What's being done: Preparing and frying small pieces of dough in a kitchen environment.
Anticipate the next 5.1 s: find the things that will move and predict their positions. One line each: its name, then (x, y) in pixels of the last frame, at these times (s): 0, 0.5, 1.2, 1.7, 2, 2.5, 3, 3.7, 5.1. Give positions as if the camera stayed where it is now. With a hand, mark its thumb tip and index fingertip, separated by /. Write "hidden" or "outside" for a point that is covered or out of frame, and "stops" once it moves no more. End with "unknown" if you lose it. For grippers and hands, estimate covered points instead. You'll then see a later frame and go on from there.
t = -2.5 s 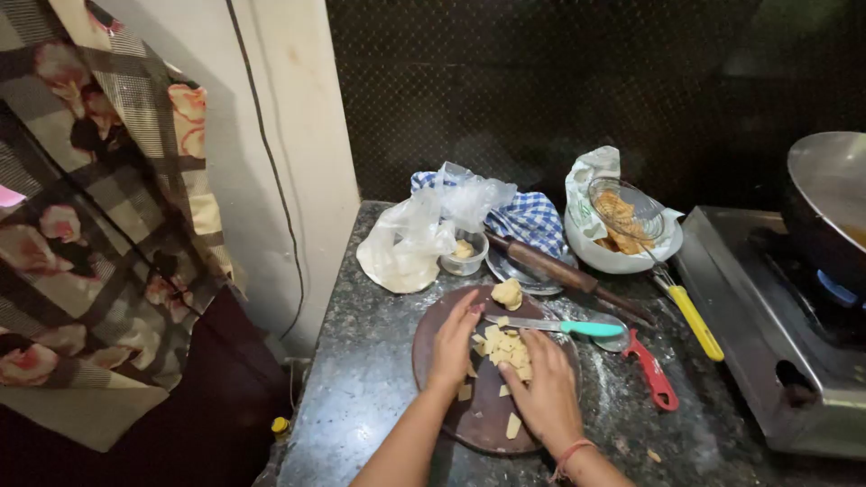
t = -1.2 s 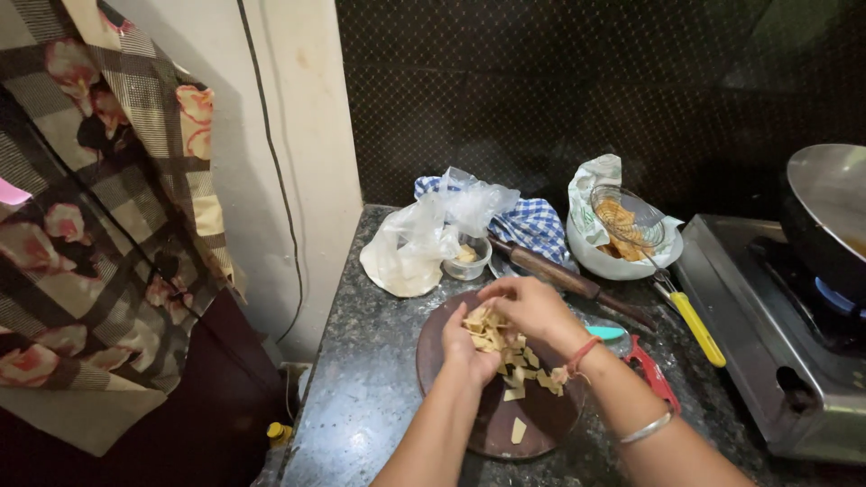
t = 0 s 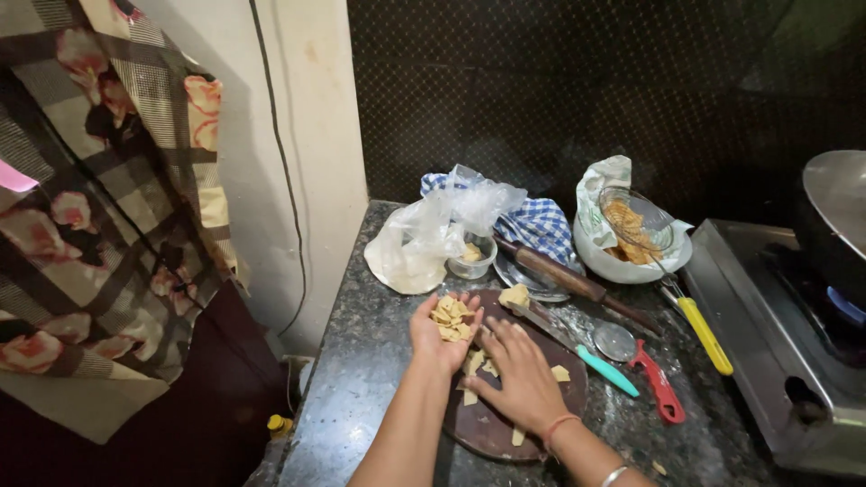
handful of cut dough pieces: (452, 319) (461, 325) (588, 282) (771, 294) outside outside outside outside outside
left hand: (435, 295)/(454, 293) (443, 302)/(462, 300) (540, 247)/(568, 235) outside outside outside outside outside outside
right hand: (470, 379)/(486, 326) (505, 330)/(516, 331) (601, 250)/(607, 252) outside outside outside outside outside outside

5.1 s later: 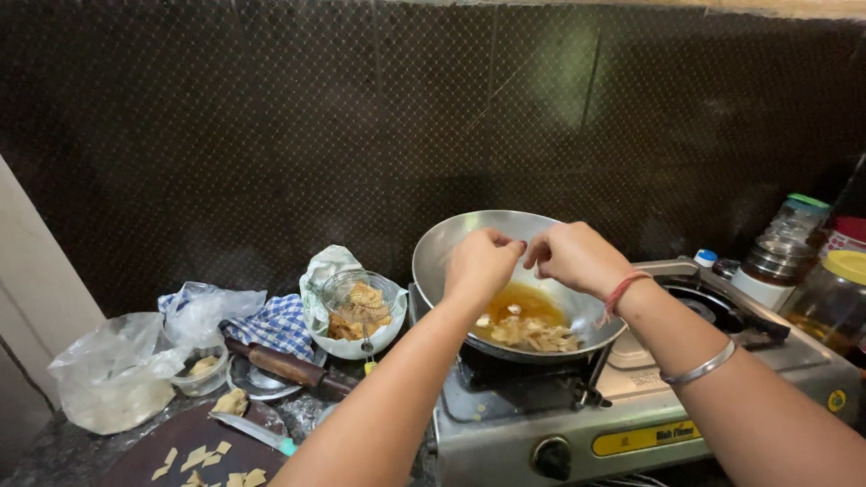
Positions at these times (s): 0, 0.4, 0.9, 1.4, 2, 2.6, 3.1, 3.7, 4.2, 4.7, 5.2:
handful of cut dough pieces: (210, 467) (210, 467) (210, 467) (210, 467) outside outside (233, 452) (185, 453) (140, 459) (204, 463) (226, 465)
left hand: (521, 245)/(508, 247) (494, 236)/(498, 236) (293, 254)/(304, 242) (181, 429)/(198, 417) (157, 434)/(197, 411) (135, 443)/(186, 417) (168, 438)/(204, 420) (184, 434)/(199, 427) (151, 426)/(152, 441) (208, 434)/(229, 427) (229, 438)/(242, 433)
right hand: (544, 272)/(529, 267) (508, 266)/(507, 249) (315, 324)/(314, 269) outside/(248, 441) outside outside/(164, 475) (247, 417)/(261, 425) (225, 473)/(254, 434) outside (281, 445)/(280, 436) (263, 465)/(278, 433)

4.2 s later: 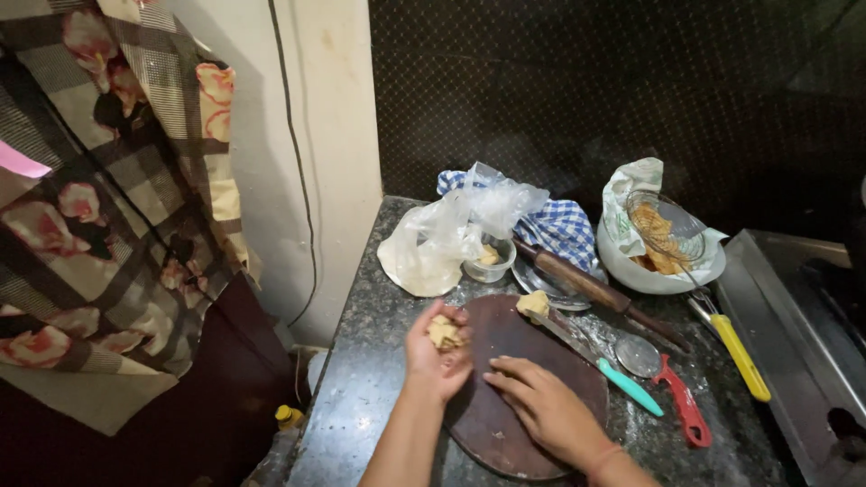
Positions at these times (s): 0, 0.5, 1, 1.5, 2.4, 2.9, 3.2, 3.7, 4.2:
handful of cut dough pieces: (445, 333) (475, 351) (480, 357) (480, 360) (480, 361) (474, 361) (474, 361) (480, 363) (485, 365)
left hand: (432, 302)/(439, 317) (464, 323)/(485, 324) (469, 331)/(486, 332) (466, 332)/(485, 335) (472, 336)/(494, 333) (465, 333)/(485, 333) (465, 334)/(484, 333) (473, 337)/(494, 333) (478, 338)/(497, 333)
right hand: (506, 399)/(488, 375) (538, 358)/(534, 348) (536, 373)/(544, 348) (557, 410)/(530, 385) (542, 427)/(563, 384) (524, 385)/(531, 371) (538, 351)/(537, 351) (521, 395)/(527, 367) (514, 350)/(520, 337)

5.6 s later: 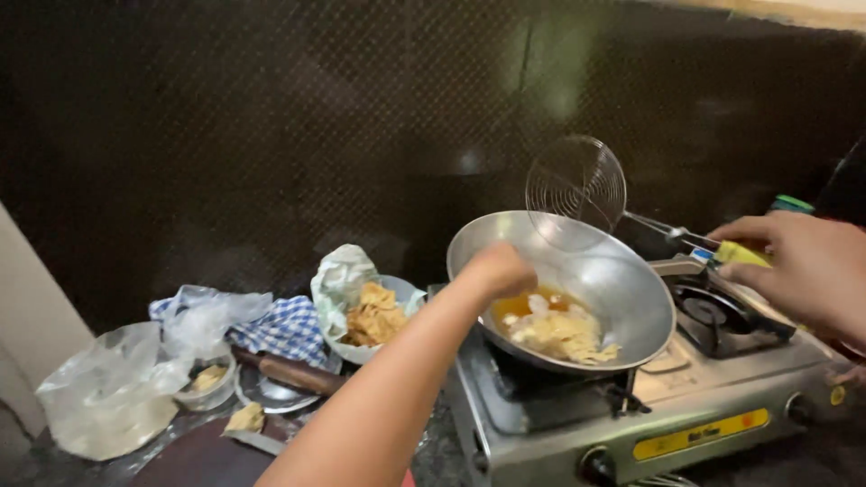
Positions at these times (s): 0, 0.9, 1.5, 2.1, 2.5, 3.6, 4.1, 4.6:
wire skimmer with yellow handle: (649, 225) (701, 297) (635, 270) (652, 307) (615, 265) (599, 288) (616, 293) (629, 264)
left hand: (524, 281)/(515, 275) (493, 217)/(476, 220) (510, 217)/(479, 237) (501, 203)/(481, 237) (492, 202)/(478, 236) (470, 197)/(466, 231) (459, 196)/(455, 227) (454, 201)/(451, 229)
right hand: (719, 277)/(722, 246) (837, 288)/(768, 281) (728, 269)/(677, 263) (753, 308)/(706, 298) (684, 282)/(658, 265) (669, 306)/(638, 290) (690, 311)/(653, 291) (692, 286)/(668, 266)

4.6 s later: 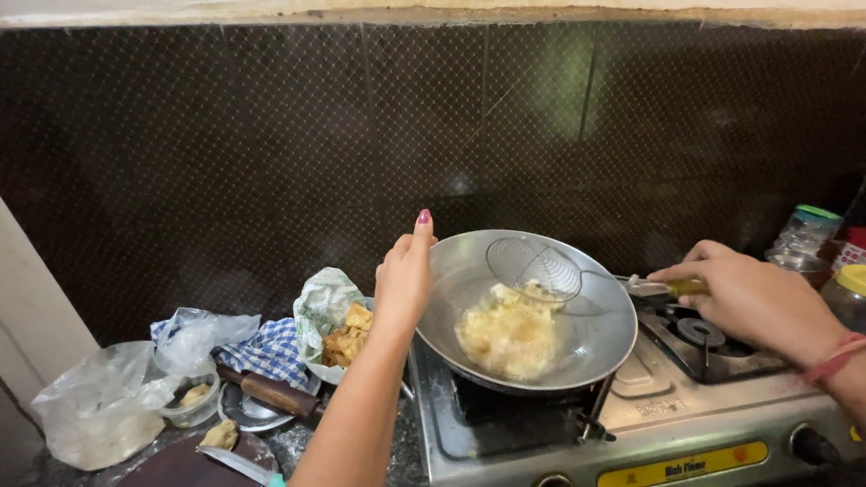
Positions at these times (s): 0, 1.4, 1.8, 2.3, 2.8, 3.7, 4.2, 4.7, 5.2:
wire skimmer with yellow handle: (612, 279) (597, 327) (601, 307) (619, 278) (589, 318) (608, 312) (619, 265) (594, 319) (578, 317)
left hand: (420, 217)/(429, 244) (406, 218)/(425, 244) (404, 221)/(423, 247) (402, 220)/(420, 246) (401, 218)/(419, 242) (400, 220)/(421, 247) (397, 221)/(419, 248) (394, 223)/(414, 249) (388, 224)/(413, 248)
right hand: (681, 303)/(657, 282) (687, 345)/(655, 330) (677, 329)/(653, 310) (690, 303)/(667, 285) (657, 336)/(631, 316) (688, 335)/(658, 312) (701, 297)/(669, 271) (656, 339)/(636, 320) (653, 343)/(630, 326)

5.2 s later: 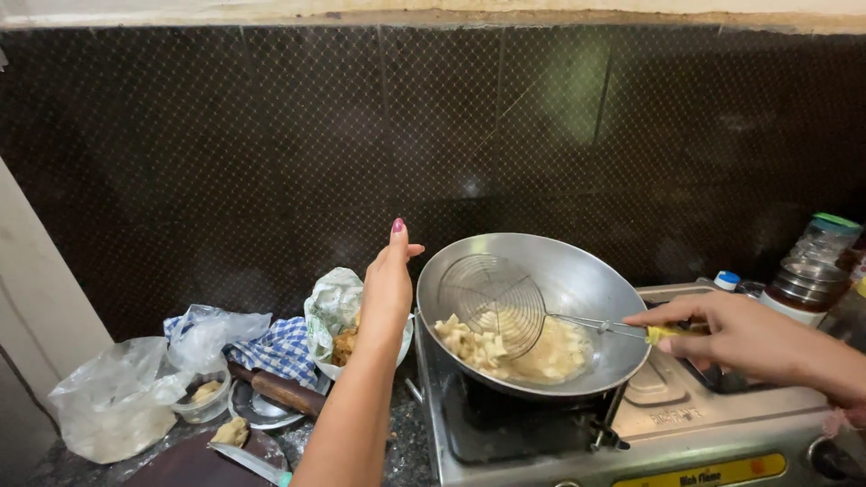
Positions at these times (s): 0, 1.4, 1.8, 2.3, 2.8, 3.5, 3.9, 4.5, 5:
wire skimmer with yellow handle: (582, 321) (615, 315) (616, 284) (612, 315) (593, 328) (612, 332) (622, 308) (614, 312) (622, 276)
right hand: (657, 348)/(634, 330) (693, 341)/(668, 321) (696, 321)/(671, 293) (676, 343)/(650, 317) (666, 355)/(642, 337) (699, 360)/(660, 335) (696, 342)/(674, 317) (692, 345)/(659, 320) (701, 320)/(675, 292)

